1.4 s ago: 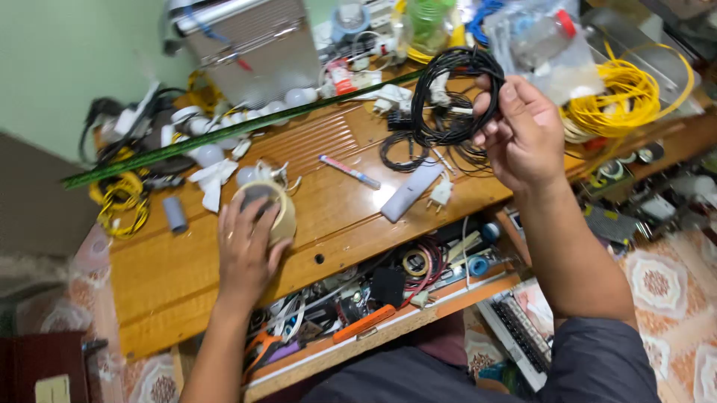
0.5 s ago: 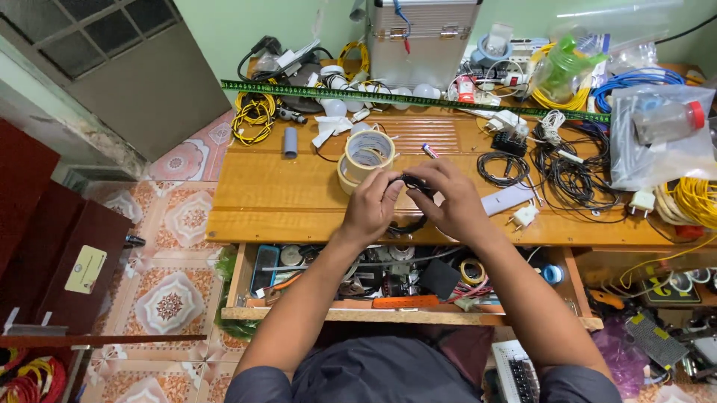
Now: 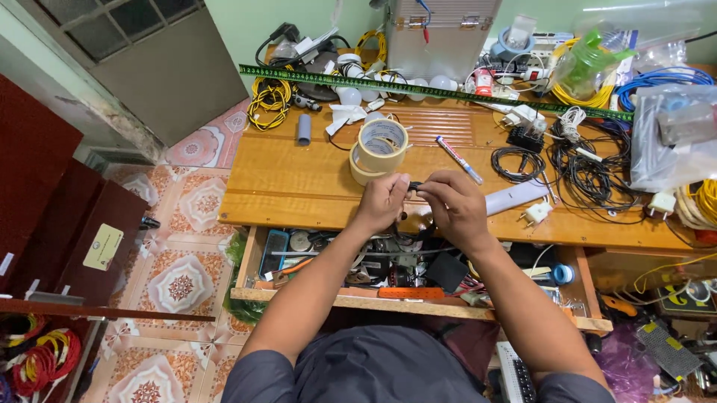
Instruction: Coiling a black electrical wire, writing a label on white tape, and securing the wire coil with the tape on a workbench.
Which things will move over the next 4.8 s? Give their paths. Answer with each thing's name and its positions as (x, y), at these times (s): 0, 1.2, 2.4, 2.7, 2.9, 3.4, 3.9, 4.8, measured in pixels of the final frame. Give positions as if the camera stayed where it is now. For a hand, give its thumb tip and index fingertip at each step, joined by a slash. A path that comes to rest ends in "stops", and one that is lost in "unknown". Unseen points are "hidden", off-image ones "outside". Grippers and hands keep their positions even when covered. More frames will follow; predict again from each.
left hand: (406, 172)/(403, 197) (398, 171)/(407, 182) (429, 203)/(424, 194) (431, 208)/(434, 205) (407, 179)/(414, 178) (419, 183)/(418, 179) (420, 181)/(414, 174) (406, 174)/(410, 179)
right hand: (421, 190)/(420, 187) (423, 194)/(422, 194) (459, 168)/(455, 161) (431, 188)/(433, 178) (434, 184)/(430, 165) (441, 182)/(435, 171) (441, 174)/(443, 178) (452, 173)/(437, 167)

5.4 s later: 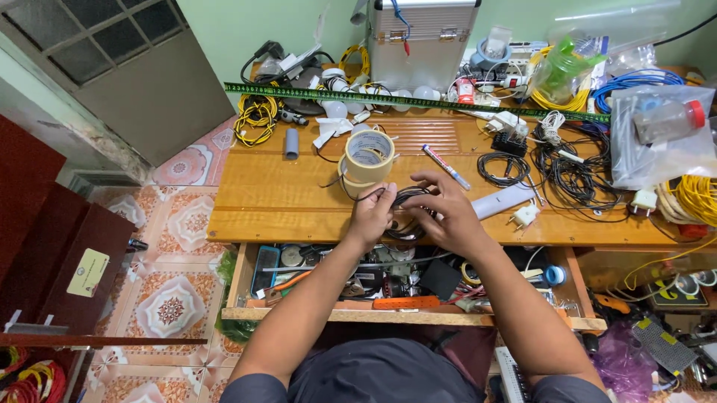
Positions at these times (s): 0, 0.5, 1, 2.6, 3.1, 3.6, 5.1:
long black electrical wire: (408, 213) (408, 214) (405, 212) (123, 241) (157, 310) hidden (404, 246)
left hand: (394, 183)/(396, 200) (418, 195)/(411, 204) (403, 184)/(404, 194) (79, 226)/(78, 226) (111, 311)/(132, 310) (195, 191)/(187, 174) (365, 268)/(357, 259)
right hand: (411, 205)/(407, 203) (413, 205)/(417, 202) (452, 189)/(459, 184) unknown

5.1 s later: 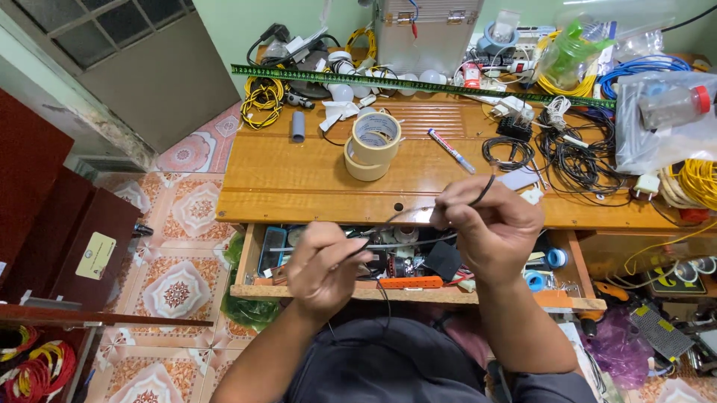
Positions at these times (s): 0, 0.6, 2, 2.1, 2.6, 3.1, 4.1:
long black electrical wire: (409, 229) (407, 223) (410, 253) (395, 268) (390, 256) (397, 257) (416, 313)
left hand: (371, 251)/(363, 242) (362, 268)/(358, 259) (362, 278)/(363, 291) (346, 272)/(348, 282) (391, 270)/(389, 255) (384, 258)/(388, 266) (393, 315)/(394, 329)
right hand: (449, 209)/(452, 204) (453, 182)/(459, 176) (481, 231)/(483, 222) (476, 246)/(474, 241) (404, 243)/(405, 240) (410, 250)/(412, 249) (434, 314)/(430, 304)

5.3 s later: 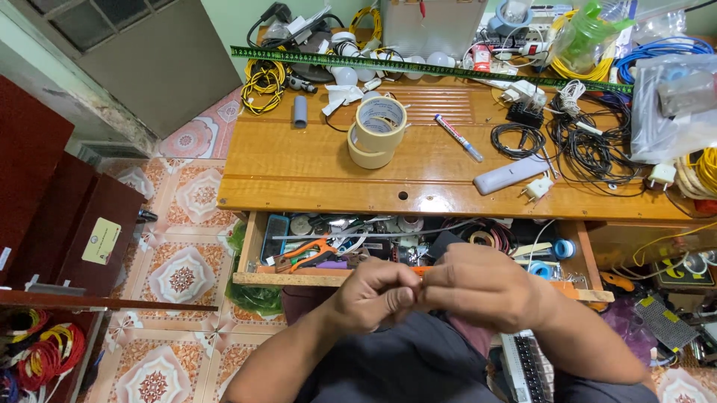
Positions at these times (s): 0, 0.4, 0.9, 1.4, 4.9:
long black electrical wire: (419, 291) (434, 268) (448, 250) (462, 273) (412, 230)
left hand: (416, 290)/(419, 306) (431, 269)/(434, 258) (439, 246)/(444, 250) (446, 275)/(453, 289) (189, 221)/(187, 217)
right hand: (439, 304)/(420, 300) (441, 269)/(443, 259) (457, 251)/(459, 248) (494, 304)/(470, 281) outside

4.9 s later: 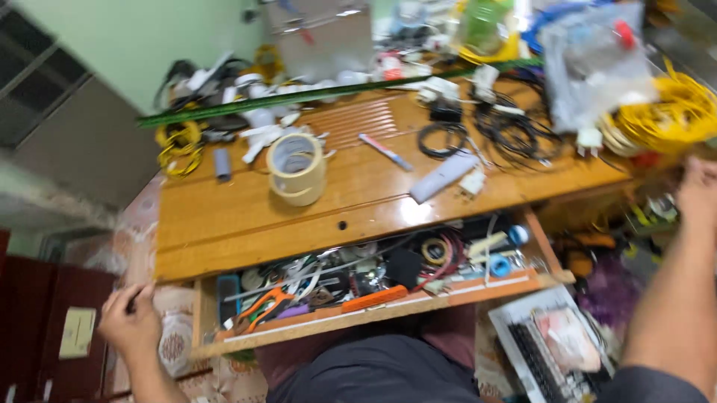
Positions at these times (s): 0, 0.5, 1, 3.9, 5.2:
long black electrical wire: (375, 241) (359, 230) (143, 327) (377, 243) (338, 248)
left hand: (144, 288)/(140, 284) (148, 277)/(148, 271) (88, 328)/(95, 330) (145, 283)/(146, 280) (124, 302)/(125, 302)

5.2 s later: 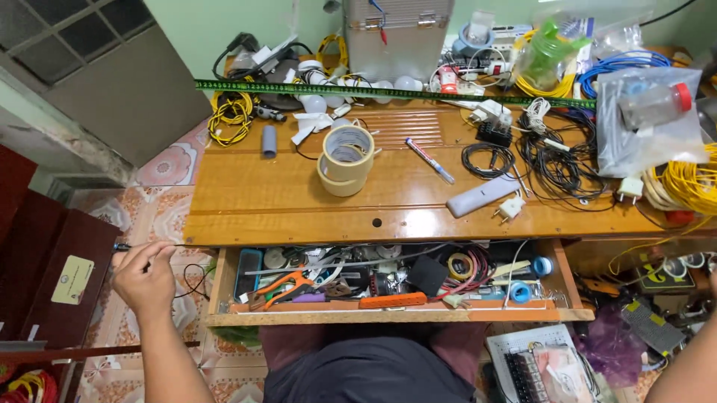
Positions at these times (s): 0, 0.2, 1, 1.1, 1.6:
long black electrical wire: (375, 242) (195, 263) (434, 314) (434, 310) (411, 308)
left hand: (168, 245)/(170, 245) (145, 242)/(152, 244) (312, 310)/(328, 303) (350, 310)/(358, 303) (413, 310)/(406, 306)

